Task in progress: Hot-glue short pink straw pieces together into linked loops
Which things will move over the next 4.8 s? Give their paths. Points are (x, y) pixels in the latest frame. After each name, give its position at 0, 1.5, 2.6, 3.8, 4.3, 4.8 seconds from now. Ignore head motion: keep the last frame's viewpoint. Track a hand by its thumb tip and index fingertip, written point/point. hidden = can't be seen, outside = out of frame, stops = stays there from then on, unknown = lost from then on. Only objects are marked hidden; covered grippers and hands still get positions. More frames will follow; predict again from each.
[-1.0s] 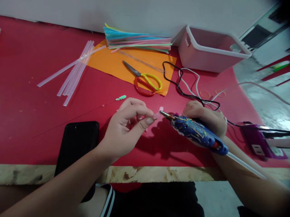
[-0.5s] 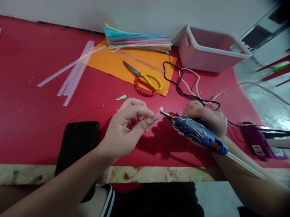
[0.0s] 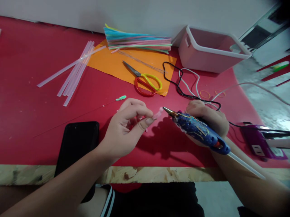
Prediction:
blue hot glue gun: (198, 130) (187, 129) (189, 126) (195, 127) (199, 128) (197, 129)
short curved pink straw piece: (158, 114) (151, 108) (150, 109) (155, 112) (156, 113) (157, 114)
left hand: (151, 118)/(153, 122) (144, 116)/(147, 119) (143, 114)/(149, 119) (150, 117)/(152, 119) (148, 119)/(151, 122) (150, 119)/(151, 122)

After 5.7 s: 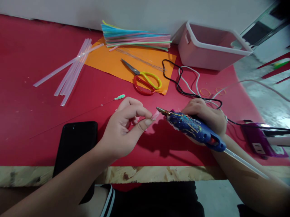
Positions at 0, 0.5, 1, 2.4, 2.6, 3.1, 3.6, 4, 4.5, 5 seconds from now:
blue hot glue gun: (193, 128) (193, 127) (190, 132) (194, 130) (195, 131) (171, 116) (164, 115) stops
short curved pink straw piece: (155, 115) (157, 115) (156, 112) (157, 116) (157, 116) (156, 110) (166, 124) (170, 137) (170, 145) (171, 149)
left hand: (149, 119)/(151, 123) (149, 119)/(150, 123) (149, 120)/(150, 124) (152, 122)/(154, 124) (151, 121)/(153, 125) (148, 118)/(151, 120) (156, 127)/(163, 129) (153, 134)/(163, 138) (158, 140)/(164, 149) (162, 145)/(163, 150)
right hand: (179, 121)/(180, 120) (179, 122)/(181, 120) (181, 124)/(178, 122) (181, 121)/(182, 122) (182, 121)/(183, 122) (182, 120)/(172, 112) (179, 129)/(175, 121) (166, 143)/(169, 138) (171, 149)/(174, 149) (174, 153)/(175, 151)

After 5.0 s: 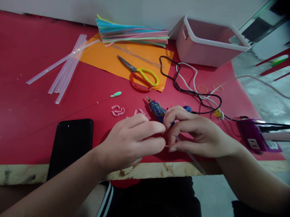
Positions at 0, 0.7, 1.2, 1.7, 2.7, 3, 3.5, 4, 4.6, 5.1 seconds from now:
blue hot glue gun: (159, 112) (159, 112) (159, 112) (159, 112) (159, 112) (159, 112) (159, 112) (159, 112) (163, 116) (204, 107)
short curved pink straw piece: (166, 145) (164, 133) (162, 124) (160, 121) (164, 135) (166, 135) (162, 125) (152, 111) (132, 96) (139, 104)
left hand: (157, 141)/(158, 147) (154, 143)/(159, 153) (153, 125)/(157, 129) (156, 127)/(155, 130) (161, 139)/(159, 144) (161, 141)/(160, 146) (156, 131)/(156, 135) (146, 118)/(148, 121) (134, 103)/(133, 106) (139, 111)/(137, 115)
right hand: (169, 150)/(170, 147) (172, 148)/(171, 154) (173, 127)/(174, 123) (169, 138)/(172, 136) (167, 136)/(163, 133) (167, 133)/(165, 132) (173, 123)/(170, 124) (169, 132)/(170, 136) (184, 122)/(169, 111) (183, 110)/(184, 105)

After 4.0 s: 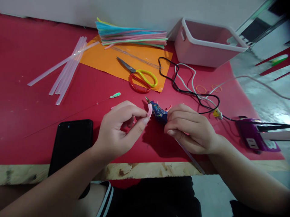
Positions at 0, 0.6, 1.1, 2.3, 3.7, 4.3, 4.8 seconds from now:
blue hot glue gun: (160, 113) (162, 116) (201, 106) (180, 126) (195, 125) (188, 130) (188, 129)
short curved pink straw piece: (150, 111) (130, 97) (138, 104) (142, 111) (146, 119) (148, 121) (148, 123)
left hand: (144, 118)/(146, 121) (132, 104)/(132, 107) (138, 111)/(136, 115) (141, 118)/(138, 124) (139, 122)/(143, 126) (138, 124)/(144, 128) (139, 124)/(144, 128)
right hand: (167, 132)/(168, 136) (182, 122)/(167, 112) (181, 110)/(182, 105) (171, 131)/(168, 123) (178, 124)/(176, 122) (183, 136)/(171, 127) (180, 135)/(172, 126)

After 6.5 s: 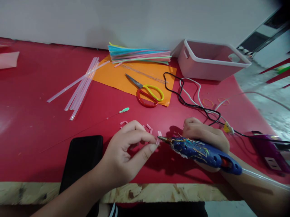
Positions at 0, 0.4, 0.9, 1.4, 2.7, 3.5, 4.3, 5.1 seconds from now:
blue hot glue gun: (202, 153) (202, 152) (201, 151) (209, 146) (169, 133) (166, 131) stops
short curved pink straw piece: (159, 137) (159, 140) (159, 142) (159, 139) (158, 135) (167, 152) (165, 146) (165, 141)
left hand: (152, 145)/(156, 146) (152, 145)/(156, 148) (154, 145)/(157, 151) (151, 144)/(155, 148) (149, 141)/(155, 143) (168, 162)/(163, 166) (168, 157)/(158, 158) (158, 144)/(157, 146)
right hand: (195, 153)/(182, 143) (190, 151)/(184, 142) (189, 150)/(184, 143) (191, 143)/(188, 139) (184, 136)/(171, 126) (169, 146)/(171, 145) (171, 147)/(172, 145) (172, 142)/(175, 149)

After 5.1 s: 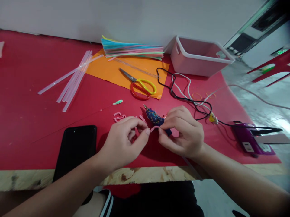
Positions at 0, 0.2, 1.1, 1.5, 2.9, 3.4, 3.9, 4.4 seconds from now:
blue hot glue gun: (156, 119) (156, 119) (156, 119) (159, 123) (170, 138) (168, 138) stops
short curved pink straw piece: (154, 128) (152, 127) (149, 126) (137, 113) (141, 117) (141, 118) stops
left hand: (148, 131)/(147, 133) (147, 133)/(147, 135) (143, 135)/(144, 139) (134, 119)/(133, 125) (141, 126)/(137, 130) stops
right hand: (160, 128)/(163, 133) (158, 128)/(160, 131) (155, 125)/(156, 127) (176, 124)/(162, 115) (165, 133)/(162, 131) (166, 131)/(161, 129) (168, 128)/(162, 128) (168, 128)/(163, 127)

